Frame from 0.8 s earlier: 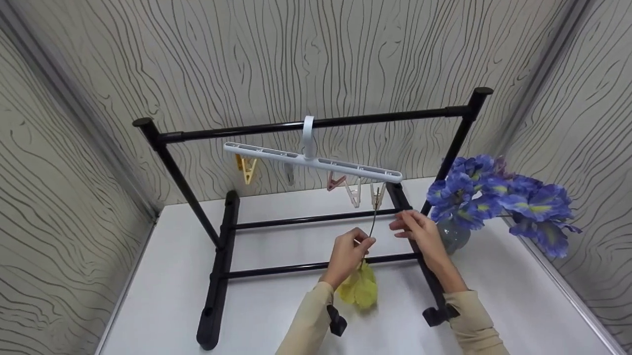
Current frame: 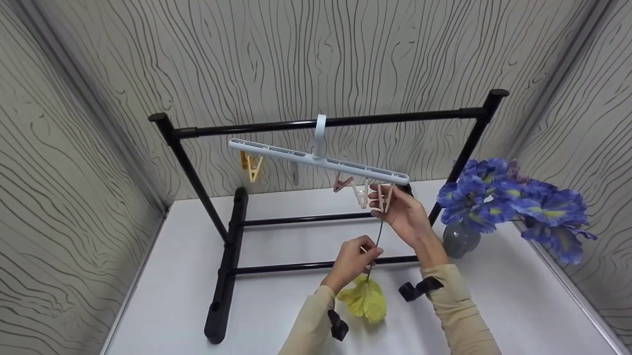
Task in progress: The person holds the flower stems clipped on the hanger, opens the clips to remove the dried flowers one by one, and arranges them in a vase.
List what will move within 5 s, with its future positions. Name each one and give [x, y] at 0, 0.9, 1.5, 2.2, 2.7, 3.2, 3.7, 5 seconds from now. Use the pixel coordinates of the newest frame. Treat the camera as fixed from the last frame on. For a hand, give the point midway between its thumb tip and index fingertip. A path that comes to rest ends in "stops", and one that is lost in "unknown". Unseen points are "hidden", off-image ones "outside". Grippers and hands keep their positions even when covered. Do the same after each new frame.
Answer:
yellow flower with thin stem: [365, 295] [347, 292] [315, 281] [286, 244] [288, 235] [294, 224] [315, 202] [482, 190]
left hand: [388, 260] [376, 261] [361, 259] [341, 249] [338, 246] [341, 250] [348, 256] [333, 263]
right hand: [390, 195] [392, 191] [388, 192] [369, 256] [360, 256] [364, 259] [377, 251] [457, 213]

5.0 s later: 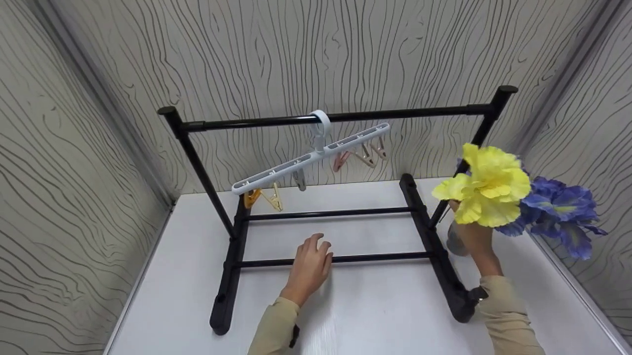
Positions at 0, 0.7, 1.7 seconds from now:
yellow flower with thin stem: [488, 187] [587, 210] [607, 217]
right hand: [462, 211] [498, 203] [511, 219]

